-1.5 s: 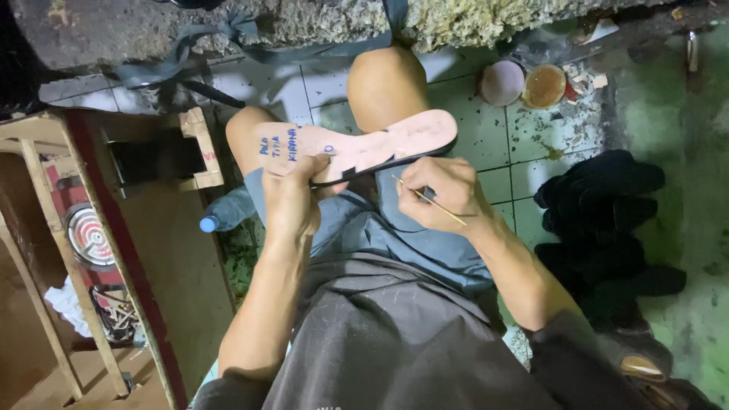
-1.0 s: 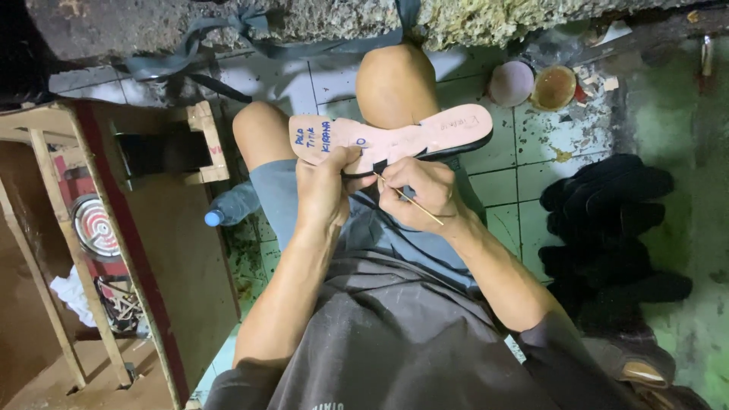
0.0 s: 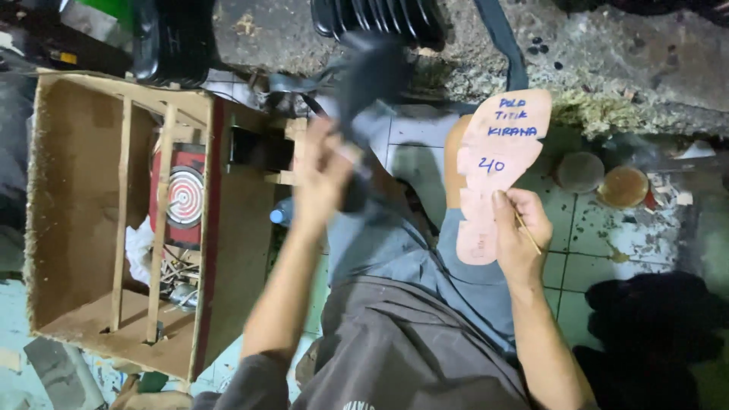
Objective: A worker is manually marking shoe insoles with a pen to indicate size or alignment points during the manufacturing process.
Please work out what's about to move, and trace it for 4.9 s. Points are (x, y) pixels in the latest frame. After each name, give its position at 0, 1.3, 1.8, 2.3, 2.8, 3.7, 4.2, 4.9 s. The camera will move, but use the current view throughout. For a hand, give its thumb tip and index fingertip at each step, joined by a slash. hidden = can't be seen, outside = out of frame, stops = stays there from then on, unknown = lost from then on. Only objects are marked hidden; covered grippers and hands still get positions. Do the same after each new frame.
pink insole template with blue writing: (492, 173) (486, 184) (495, 179) (528, 184) (522, 183) (517, 180) (508, 181) (507, 183)
black insole: (362, 108) (144, 14) stops
black insole: hidden outside outside (502, 178) (494, 178) (490, 176) (477, 177) (478, 178)
long dark strap: (439, 100) (439, 100) (439, 100) (439, 100) (439, 100) (445, 147) (442, 111) (405, 125)
left hand: (353, 158)/(333, 128) outside outside (405, 106)/(386, 75) (379, 105)/(344, 91) (428, 216)/(424, 208) (445, 121)/(443, 125) (412, 129)/(416, 125)
right hand: (498, 196)/(497, 197) (494, 206)/(495, 202) (502, 205)/(503, 200) (515, 206)/(515, 194) (511, 201)/(512, 199) (509, 197)/(505, 198) (501, 195)/(496, 195) (501, 200)/(498, 201)

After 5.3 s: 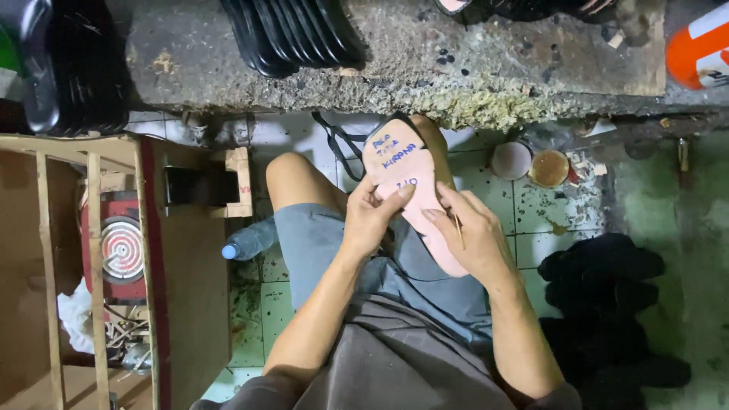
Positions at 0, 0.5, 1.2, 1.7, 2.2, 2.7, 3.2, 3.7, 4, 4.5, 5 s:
pink insole template with blue writing: (412, 194) (405, 189) (401, 188) (389, 214) (405, 213) (400, 219) (406, 238) (403, 235) (395, 191) (393, 198) (388, 204)
thin yellow pen: (458, 225) (459, 263) (453, 261) (503, 247) (462, 203) (493, 198) (479, 207) (498, 197) (484, 231) (493, 224) (518, 205)
black insole: (412, 196) (407, 194) (403, 192) (385, 188) (406, 205) (403, 194) (408, 217) (420, 227) (394, 197) (392, 200) (391, 192)
left hand: (412, 185)/(401, 174) (394, 175)/(385, 174) (388, 170)/(384, 175) (394, 197)/(396, 191) (400, 215)/(391, 219) (413, 210)/(414, 199) (399, 230)/(398, 213) (391, 220)/(388, 204) (370, 180)/(355, 172) (373, 201)/(349, 189) (368, 205)/(360, 196)
right hand: (426, 212)/(435, 182) (430, 257)/(467, 227) (428, 254)/(461, 227) (475, 236)/(467, 226) (439, 194)/(435, 199) (457, 189)/(448, 186) (437, 198)/(431, 200) (476, 188)/(455, 183) (461, 226)/(468, 208) (469, 206)/(484, 194) (484, 195)/(483, 185)

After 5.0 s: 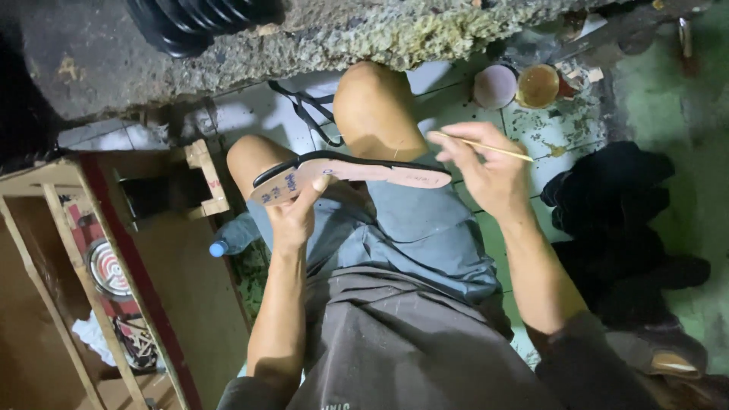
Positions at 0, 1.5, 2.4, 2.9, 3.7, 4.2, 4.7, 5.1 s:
pink insole template with blue writing: (347, 173) (342, 161) (370, 151) (359, 141) (374, 126) (365, 126) stops
thin yellow pen: (484, 146) (413, 207) (396, 207) (413, 182) (421, 179) stops
black insole: (347, 159) (347, 181) (370, 173) (329, 163) outside outside stops
left hand: (326, 179)/(313, 172) (317, 172)/(301, 162) (338, 163)/(319, 157) (358, 178)/(341, 152) outside (84, 16)/outside outside outside
right hand: (444, 142)/(442, 131) (389, 182)/(397, 194) (362, 186)/(368, 194) (376, 159)/(373, 161) (389, 158)/(387, 158) (382, 156)/(381, 158) stops

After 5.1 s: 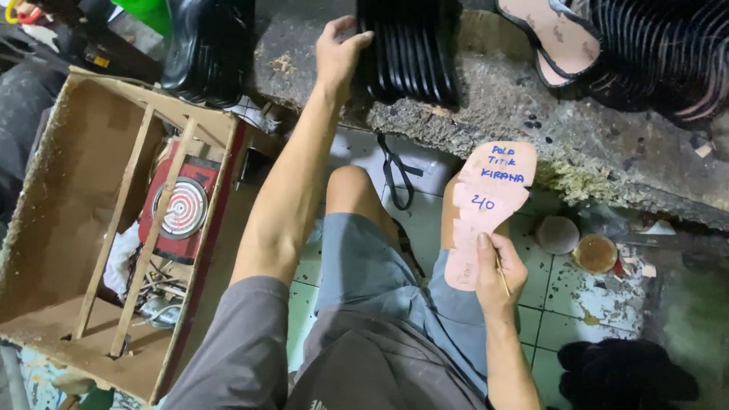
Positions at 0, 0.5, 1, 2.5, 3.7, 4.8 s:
pink insole template with blue writing: (482, 213) (485, 211) (487, 232) (460, 225) (458, 247) (452, 274)
thin yellow pen: (502, 274) (502, 270) (508, 277) (506, 314) (515, 255) (539, 263)
black insole: (367, 41) (302, 47) (464, 232) (461, 229) (459, 240) (459, 253)
left hand: (369, 36)/(355, 18) (300, 71)/(292, 63) (456, 250)/(460, 232) (456, 202)/(442, 202) (451, 251)/(443, 249) (450, 263)/(454, 251)
right hand: (483, 241)/(479, 241) (484, 240)/(481, 237) (484, 251)/(494, 224) (476, 293)/(519, 274) (494, 242)/(487, 243) (505, 244)/(492, 245)

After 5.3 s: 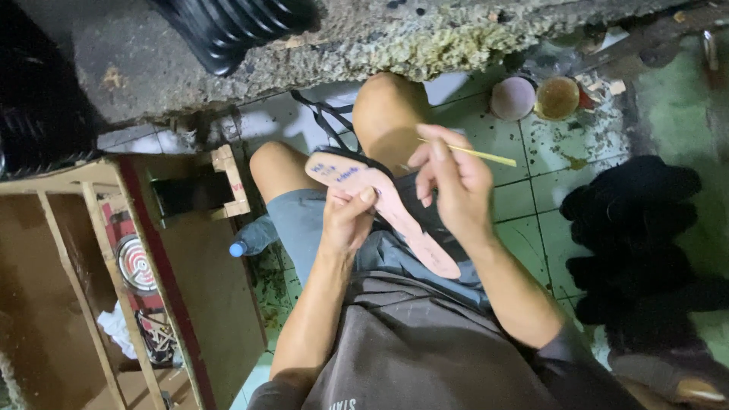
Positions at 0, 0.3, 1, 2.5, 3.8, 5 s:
pink insole template with blue writing: (385, 203) (365, 165) (363, 170) (359, 169) (383, 159) (378, 137)
thin yellow pen: (469, 151) (471, 180) hidden (431, 212) (404, 214) (424, 185)
black insole: (403, 191) (364, 170) (364, 158) (362, 187) (382, 180) outside
left hand: (373, 190)/(370, 176) (337, 158)/(328, 152) (342, 175)/(325, 164) (333, 174)/(323, 167) (353, 168)/(343, 168) (5, 120)/outside
right hand: (440, 146)/(422, 130) (439, 185)/(448, 160) (463, 167)/(459, 146) (408, 188)/(414, 202) (376, 194)/(386, 207) (392, 165)/(393, 162)

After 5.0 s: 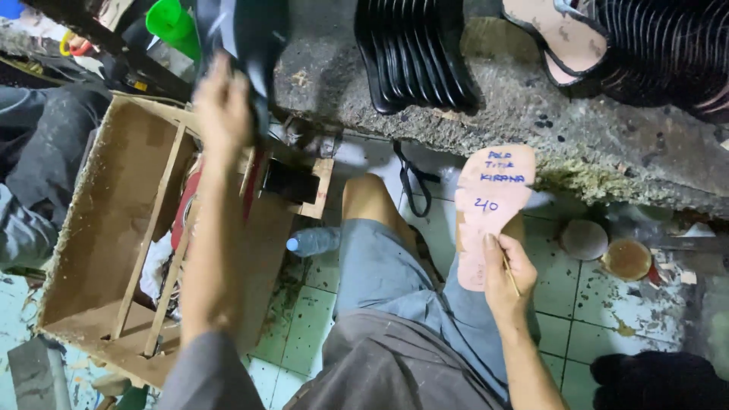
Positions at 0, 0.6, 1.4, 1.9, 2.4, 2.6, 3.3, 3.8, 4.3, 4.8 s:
pink insole template with blue writing: (486, 214) (481, 215) (490, 213) (474, 215) (488, 242) (480, 238) (472, 226) (470, 224) (463, 223) (483, 251)
thin yellow pen: (509, 271) (507, 274) (512, 274) (483, 269) (514, 265) (528, 263) (526, 307) (521, 307) (520, 308) (541, 269)
black insole: (245, 51) (211, 42) (209, 62) (209, 62) (209, 62) (209, 62) (209, 62) (209, 62) (209, 62) hidden
black insole: (370, 51) (370, 51) (319, 36) (449, 207) (491, 246) (482, 240) (473, 230) (472, 229) (465, 228) (490, 243)
left hand: (240, 79)/(226, 57) (235, 76)/(201, 46) (315, 41)/(300, 30) (440, 215)/(434, 192) (457, 241)/(468, 204) (474, 229)/(463, 220) (469, 209)/(456, 205) (460, 207)/(453, 204) (455, 201)/(444, 199) (471, 251)/(456, 254)
right hand: (489, 241)/(488, 239) (486, 243)/(482, 239) (494, 241)/(492, 235) (470, 244)/(478, 226) (509, 266)/(510, 240) (498, 269)/(515, 239) (489, 297)/(538, 269) (488, 292)/(531, 266) (502, 303)/(516, 275) (514, 252)/(506, 248)

